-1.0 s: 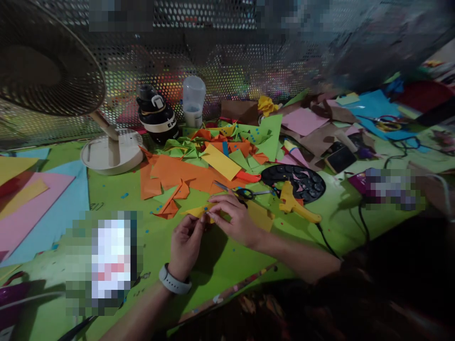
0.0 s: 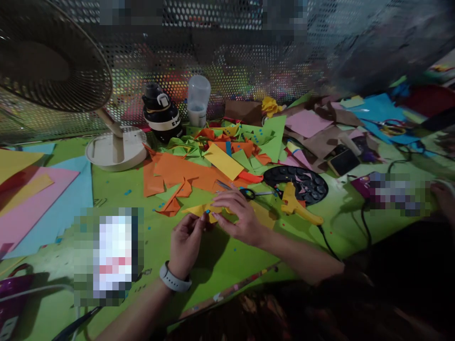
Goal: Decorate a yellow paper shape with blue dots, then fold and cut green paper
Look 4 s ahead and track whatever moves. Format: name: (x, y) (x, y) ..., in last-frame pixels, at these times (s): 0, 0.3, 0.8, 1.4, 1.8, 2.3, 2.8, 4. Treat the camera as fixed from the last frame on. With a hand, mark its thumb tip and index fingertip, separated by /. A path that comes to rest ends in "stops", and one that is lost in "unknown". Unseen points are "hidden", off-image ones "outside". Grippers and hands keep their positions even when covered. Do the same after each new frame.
yellow paper shape with blue dots: (203, 210) (205, 213) (211, 213) (210, 215) (210, 221) (210, 214) (205, 204) (199, 204)
yellow hot glue gun: (294, 204) (294, 204) (294, 204) (294, 204) (294, 204) (294, 204) (292, 202) (230, 208)
left hand: (208, 217)/(207, 222) (212, 220)/(210, 227) (211, 219)/(209, 227) (207, 220)/(206, 223) (210, 220)/(210, 224) (206, 217)/(204, 219) (197, 212)/(192, 213) (196, 214)/(197, 214)
right hand: (217, 215)/(213, 208) (215, 215)/(210, 205) (218, 212)/(214, 201) (218, 209)/(212, 197) (216, 215)/(208, 198) (217, 209)/(213, 190) (304, 216)/(302, 194) (229, 223)/(234, 186)

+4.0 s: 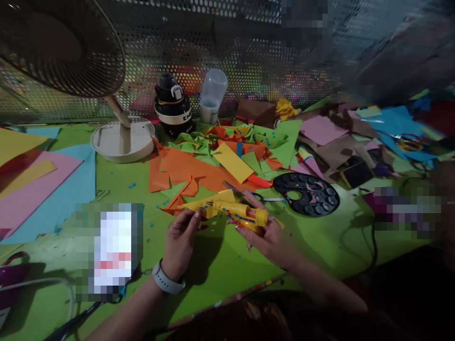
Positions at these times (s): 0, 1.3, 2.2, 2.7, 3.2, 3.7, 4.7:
yellow paper shape with blue dots: (207, 206) (209, 208) (209, 208) (209, 208) (209, 208) (207, 204) (196, 196)
yellow hot glue gun: (240, 213) (241, 214) (241, 215) (241, 215) (242, 216) (298, 204) (312, 211)
left hand: (203, 215)/(203, 216) (205, 216)/(205, 216) (206, 216)/(206, 216) (206, 216)/(206, 217) (205, 216)/(206, 217) (202, 213)/(200, 213) (187, 204)/(183, 206)
right hand: (239, 229)/(245, 190) (239, 229)/(240, 191) (240, 229)/(243, 191) (240, 231)/(241, 192) (240, 230)/(242, 191) (291, 212)/(313, 184) (216, 210)/(213, 203)

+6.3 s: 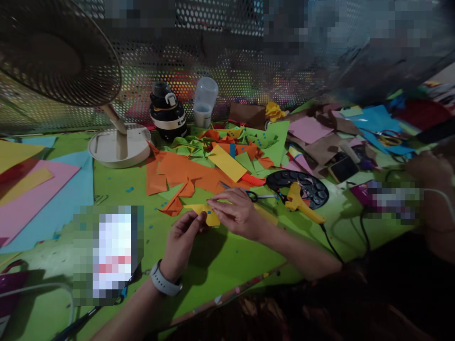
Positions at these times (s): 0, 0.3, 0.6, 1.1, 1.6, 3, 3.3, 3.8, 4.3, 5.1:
yellow paper shape with blue dots: (208, 215) (210, 217) (216, 219) (217, 224) (218, 225) (219, 227) (218, 227) (219, 228) stops
left hand: (205, 217)/(203, 222) (202, 217)/(201, 220) (204, 219)/(203, 224) (206, 217)/(204, 224) (211, 218)/(205, 229) (211, 219)/(207, 230) stops
right hand: (216, 211)/(205, 205) (215, 227)/(206, 209) (219, 209)/(211, 205) (216, 215)/(208, 206) (217, 215)/(207, 200) (217, 215)/(207, 204) (217, 217)/(215, 212) (214, 218)/(215, 214) (215, 219)/(215, 217) (217, 220)/(217, 220)

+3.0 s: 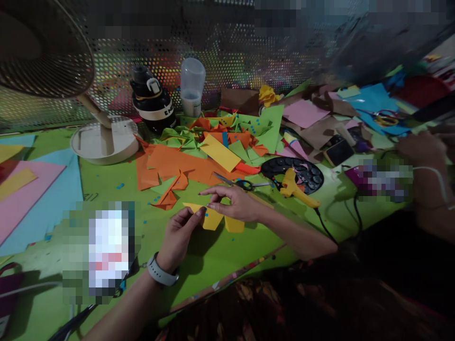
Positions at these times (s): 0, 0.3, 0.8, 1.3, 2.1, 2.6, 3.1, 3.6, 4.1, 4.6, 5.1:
yellow paper shape with blue dots: (213, 218) (211, 218) (212, 219) (212, 220) (215, 220) (210, 217) (210, 216) (211, 217) (208, 213) (199, 209) (198, 210)
left hand: (204, 211)/(201, 222) (202, 210)/(200, 222) (203, 212)/(201, 222) (203, 212)/(202, 222) (205, 212)/(201, 224) (202, 209)/(199, 221) (202, 211)/(200, 220) (205, 211)/(202, 222) (203, 211)/(203, 214) (199, 213)/(201, 204) (199, 213)/(200, 205)
right hand: (210, 206)/(199, 196) (210, 208)/(207, 203) (207, 210)/(207, 206) (208, 210)/(208, 209) (210, 211)/(210, 211) (211, 212)/(210, 203) (207, 212)/(211, 207) (209, 211)/(208, 204) (209, 206)/(204, 197) (210, 208)/(202, 195) (211, 208)/(200, 195)

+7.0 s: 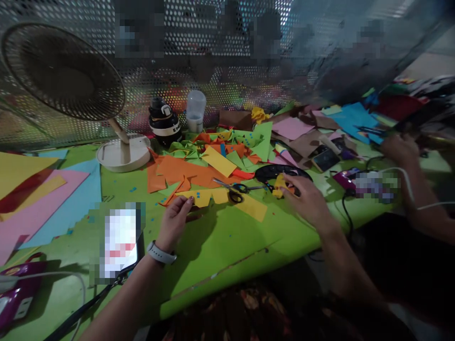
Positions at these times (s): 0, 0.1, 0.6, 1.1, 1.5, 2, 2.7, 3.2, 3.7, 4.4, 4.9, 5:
yellow paper shape with blue dots: (203, 197) (202, 197) (202, 198) (198, 196) (196, 195) (198, 196) (198, 196) (199, 197) (197, 198) (182, 187) (177, 186) (177, 185)
yellow hot glue gun: (282, 188) (282, 188) (285, 185) (240, 197) (223, 203) (225, 205) (224, 205) (225, 206) (224, 208) (278, 191) (280, 190) (280, 188)
left hand: (194, 199)/(192, 205) (194, 199)/(191, 204) (192, 201)/(189, 202) (188, 200)/(186, 203) (186, 200)/(185, 202) (188, 201)/(188, 203) (189, 201)/(189, 202) (189, 200)/(189, 202) (191, 208)/(191, 208) (172, 195)/(169, 197) (168, 194)/(164, 195) (169, 193)/(164, 195)
right hand: (284, 188)/(281, 174) (296, 198)/(297, 181) (294, 194)/(292, 182) (234, 209)/(233, 204) (218, 218)/(226, 214) (219, 218)/(225, 212) (218, 217)/(223, 216) (219, 217)/(224, 216) (221, 218)/(226, 218) (278, 199)/(284, 181) (238, 196)/(243, 177) (240, 193)/(245, 175)

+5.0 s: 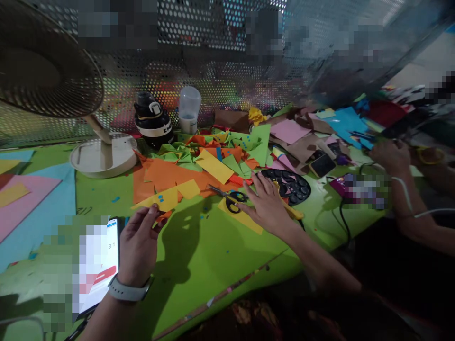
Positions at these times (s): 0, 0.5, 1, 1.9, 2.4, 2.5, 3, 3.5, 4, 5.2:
yellow paper shape with blue dots: (168, 198) (171, 199) (171, 200) (172, 200) (179, 205) (181, 207) (183, 210) stops
yellow hot glue gun: (283, 202) (275, 194) (275, 196) (275, 202) stops
left hand: (157, 209)/(152, 210) (160, 209)/(154, 209) (161, 210)/(154, 209) (160, 209)/(157, 210) (169, 213)/(165, 215) (173, 215)/(169, 216) (175, 216)/(173, 217) stops
right hand: (238, 204)/(243, 183) (268, 198)/(279, 182) (268, 193)/(278, 177) (206, 226)/(202, 205) unknown

